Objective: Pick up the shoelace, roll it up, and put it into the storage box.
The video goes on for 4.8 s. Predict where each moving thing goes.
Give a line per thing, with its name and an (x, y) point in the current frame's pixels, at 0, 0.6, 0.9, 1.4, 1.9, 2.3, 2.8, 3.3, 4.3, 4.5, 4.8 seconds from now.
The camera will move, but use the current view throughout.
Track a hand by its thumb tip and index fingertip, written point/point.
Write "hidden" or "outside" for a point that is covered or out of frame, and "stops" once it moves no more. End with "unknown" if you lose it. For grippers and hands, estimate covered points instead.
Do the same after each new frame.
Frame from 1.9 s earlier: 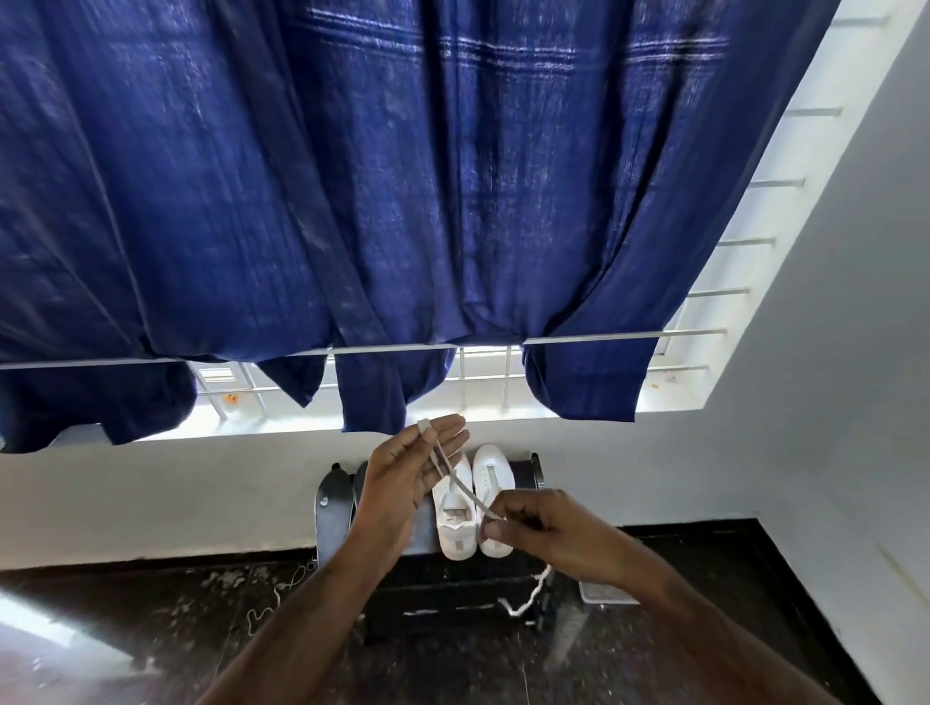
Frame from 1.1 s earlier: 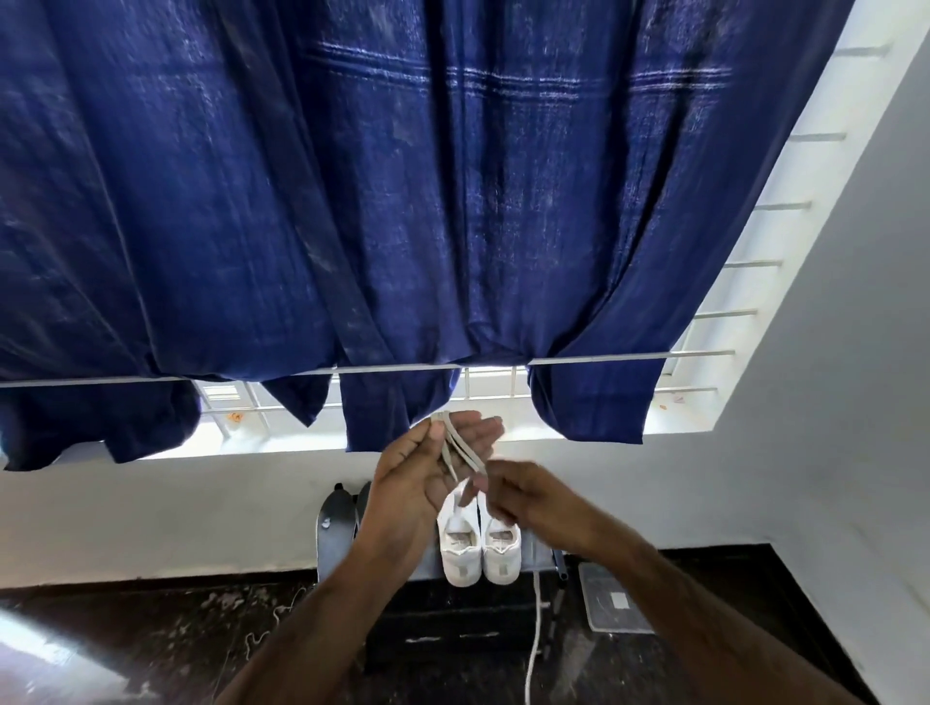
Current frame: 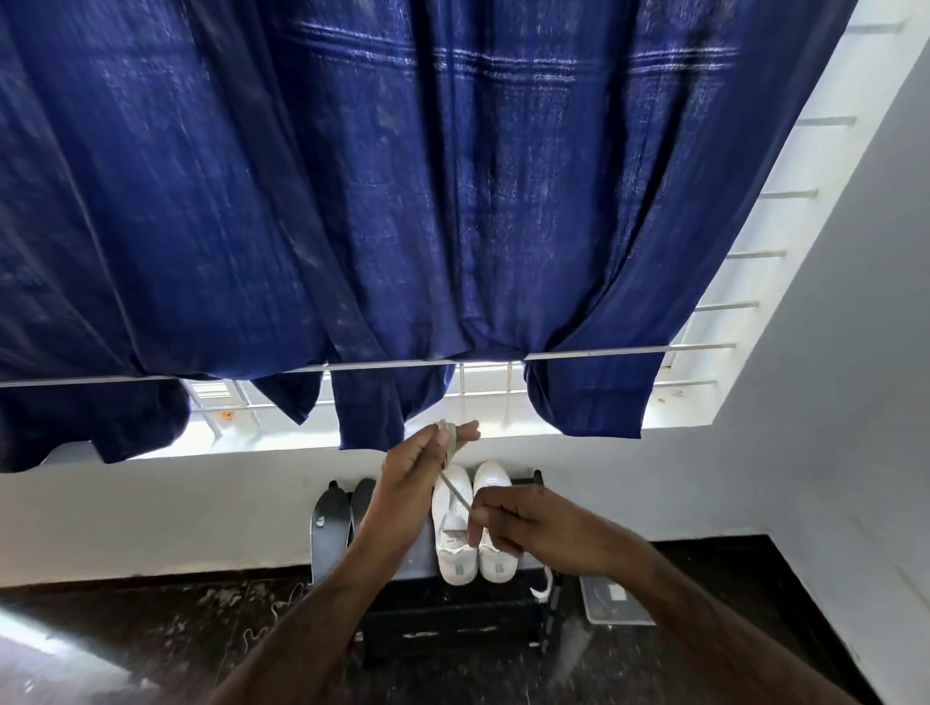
white shoelace: (449, 458) (458, 441) (454, 459) (454, 472) (454, 510) (443, 484) (454, 486) (456, 496) (516, 505) (562, 511) (623, 530)
left hand: (443, 433)/(474, 433) (445, 408)/(478, 425) (443, 432)/(478, 445) (450, 448)/(480, 472) (452, 485)/(477, 505) (435, 456)/(462, 486) (441, 475)/(468, 457) (456, 507)/(478, 472) (506, 511)/(527, 486) (565, 525)/(584, 503) (639, 551)/(655, 533)
right hand: (475, 506)/(478, 537) (478, 472)/(469, 492) (470, 488)/(466, 513) (480, 457)/(481, 480) (460, 485)/(468, 505) (475, 494)/(464, 511) (471, 521)/(467, 517) (470, 517)/(487, 503) (512, 531)/(520, 521) (561, 527)/(564, 526) (619, 551)/(622, 539)

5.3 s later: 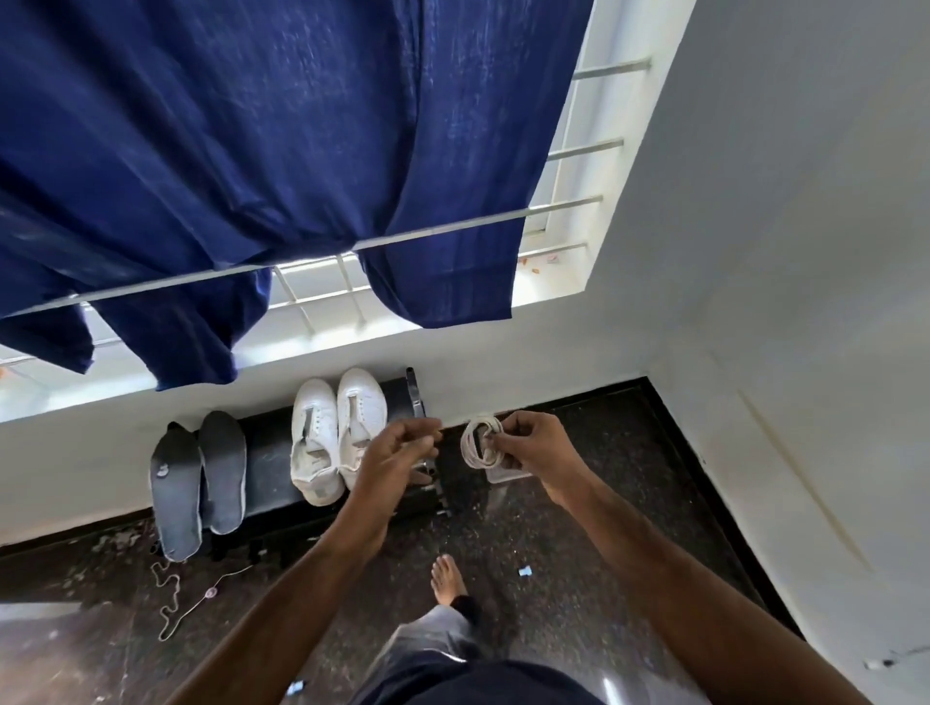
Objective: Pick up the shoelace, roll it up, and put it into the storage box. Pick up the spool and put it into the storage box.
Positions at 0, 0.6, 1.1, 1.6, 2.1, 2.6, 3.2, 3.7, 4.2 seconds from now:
white shoelace: (481, 442) (506, 393) (543, 412) (517, 444) (500, 442) (494, 440) stops
left hand: (425, 437)/(438, 423) (502, 395)/(499, 386) (535, 419)/(533, 413) (510, 447)/(513, 448) (493, 443)/(490, 440) (487, 449)/(482, 435) (505, 464)/(498, 441) (558, 466)/(534, 435) (487, 571)/(441, 543)
right hand: (484, 444)/(495, 445) (508, 397)/(509, 396) (550, 415)/(546, 410) (519, 446)/(512, 436) (500, 442)/(495, 435) (497, 441)/(495, 439) (518, 461)/(519, 436) (564, 457)/(554, 418) (491, 546)/(461, 493)

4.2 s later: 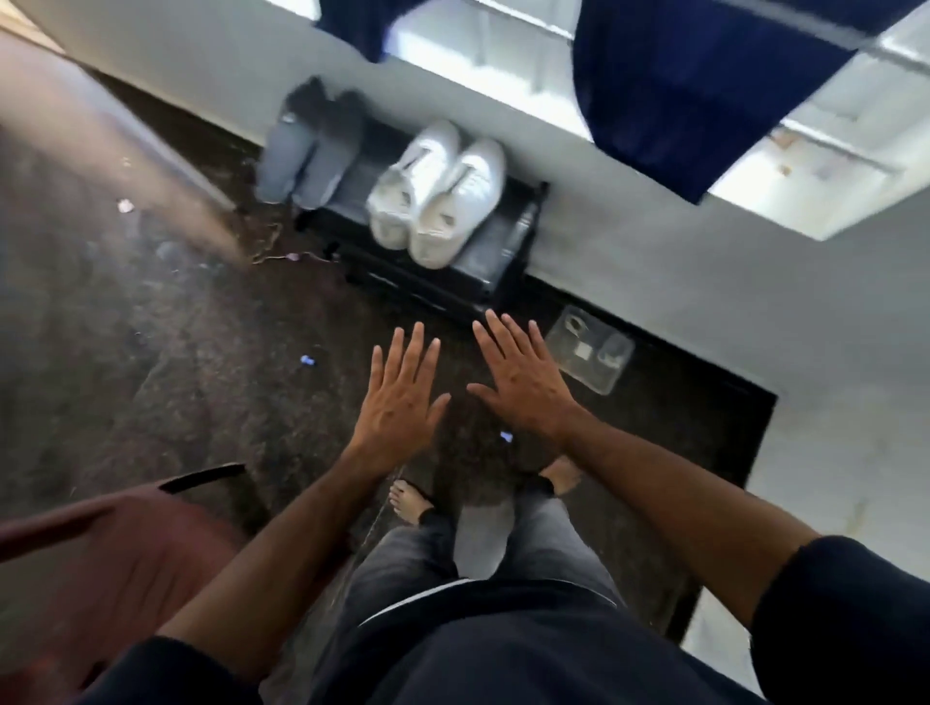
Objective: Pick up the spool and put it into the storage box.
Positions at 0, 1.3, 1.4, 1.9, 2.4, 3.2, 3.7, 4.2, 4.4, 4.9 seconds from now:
white shoelace: (266, 247) (266, 247) (266, 247) (266, 247) (266, 247) (254, 221) (127, 138) outside outside outside
left hand: (446, 397)/(430, 345) (75, 206)/(74, 191) (82, 197)/(91, 188) (193, 229)/(190, 215) (265, 275)/(264, 261) (236, 238)/(239, 223) (98, 142)/(108, 128) outside outside outside
right hand: (468, 384)/(481, 322) (152, 217)/(160, 187) (154, 211)/(164, 184) (248, 231)/(261, 221) (318, 265)/(322, 256) (262, 223)/(262, 221) (100, 133)/(97, 125) outside outside outside

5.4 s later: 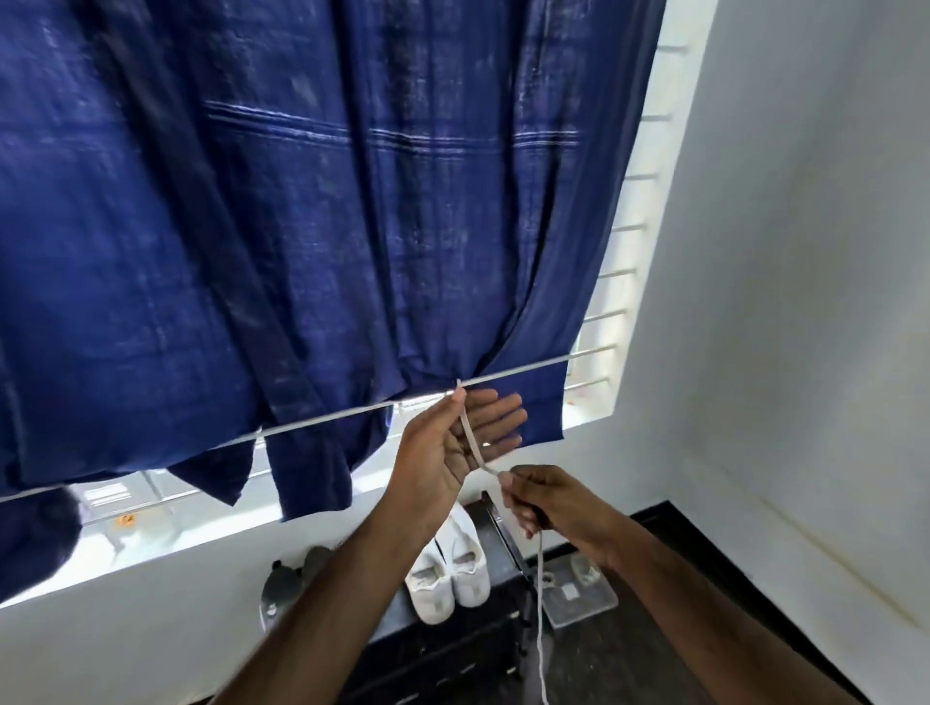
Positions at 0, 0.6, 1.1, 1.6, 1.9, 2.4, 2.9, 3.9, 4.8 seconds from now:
white shoelace: (501, 477) (643, 495) (645, 416) (567, 407) (588, 420) (572, 404) (560, 392) (578, 406) (587, 405)
left hand: (464, 393)/(501, 404) (582, 390)/(599, 393) (584, 385)/(607, 398) (559, 368)/(578, 370) (588, 384)/(610, 398) (570, 368)/(594, 374) (557, 365)/(572, 371) (582, 370)/(606, 380) (587, 375)/(609, 385)
right hand: (498, 473)/(504, 503) (608, 419)/(607, 436) (604, 367)/(615, 385) (587, 424)/(585, 451) (595, 378)/(611, 394) (587, 424)/(588, 443) (585, 407)/(577, 432) (591, 383)/(602, 398) (598, 360)/(612, 382)

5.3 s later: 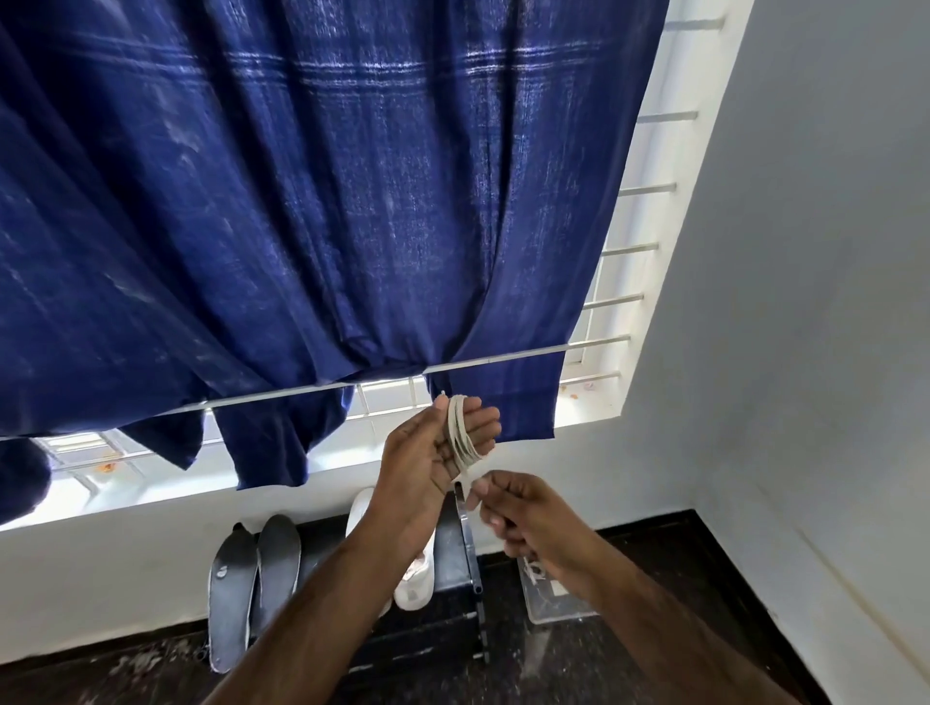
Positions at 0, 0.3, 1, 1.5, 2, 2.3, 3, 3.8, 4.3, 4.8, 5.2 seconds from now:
white shoelace: (461, 433) (471, 437) (454, 461) (475, 486) (610, 489) (668, 486) (604, 514) (570, 566) (543, 586) stops
left hand: (445, 401)/(480, 408) (456, 404)/(484, 430) (447, 427)/(471, 436) (469, 477)/(492, 474) (602, 479)/(618, 480) (658, 484)/(672, 485) (627, 526)/(630, 524) (569, 560)/(567, 558) (539, 579)/(537, 581) (531, 583)/(525, 574) (538, 606)/(535, 591)
right hand: (471, 480)/(465, 512) (486, 436)/(500, 443) (479, 453)/(459, 427) (480, 514)/(484, 485) (600, 502)/(615, 489) (656, 493)/(665, 487) (609, 536)/(613, 528) (565, 564)/(569, 561) (543, 583)/(543, 581) (532, 581)/(530, 577) (558, 585)/(553, 585)

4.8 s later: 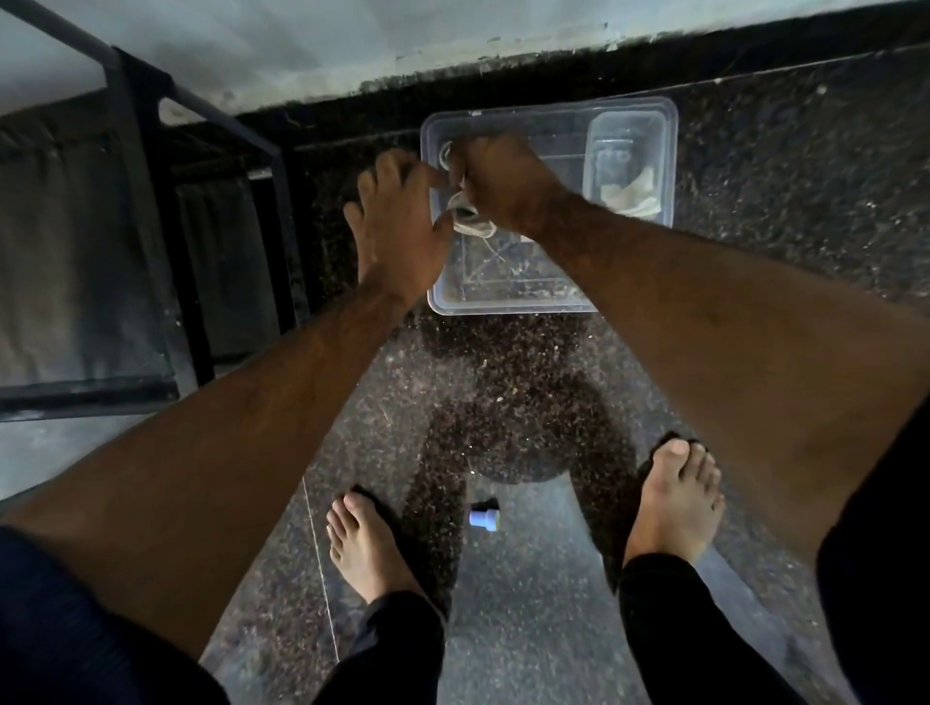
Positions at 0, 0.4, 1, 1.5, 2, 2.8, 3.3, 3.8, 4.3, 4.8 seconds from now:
small blue spool: (484, 519) (484, 519) (484, 519) (481, 519) outside outside outside outside outside hidden
small blue spool: (41, 592) (41, 592) (41, 592) (41, 592) (41, 592) (41, 592) (41, 592) (47, 591) outside outside
left hand: (448, 216)/(434, 185) (438, 302)/(440, 252) (380, 694)/(395, 589) (421, 587)/(426, 525) outside outside outside (29, 606)/(32, 585) outside outside
right hand: (462, 203)/(460, 190) (524, 240)/(507, 239) (532, 652)/(512, 629) (495, 531)/(486, 512) outside outside outside outside outside outside

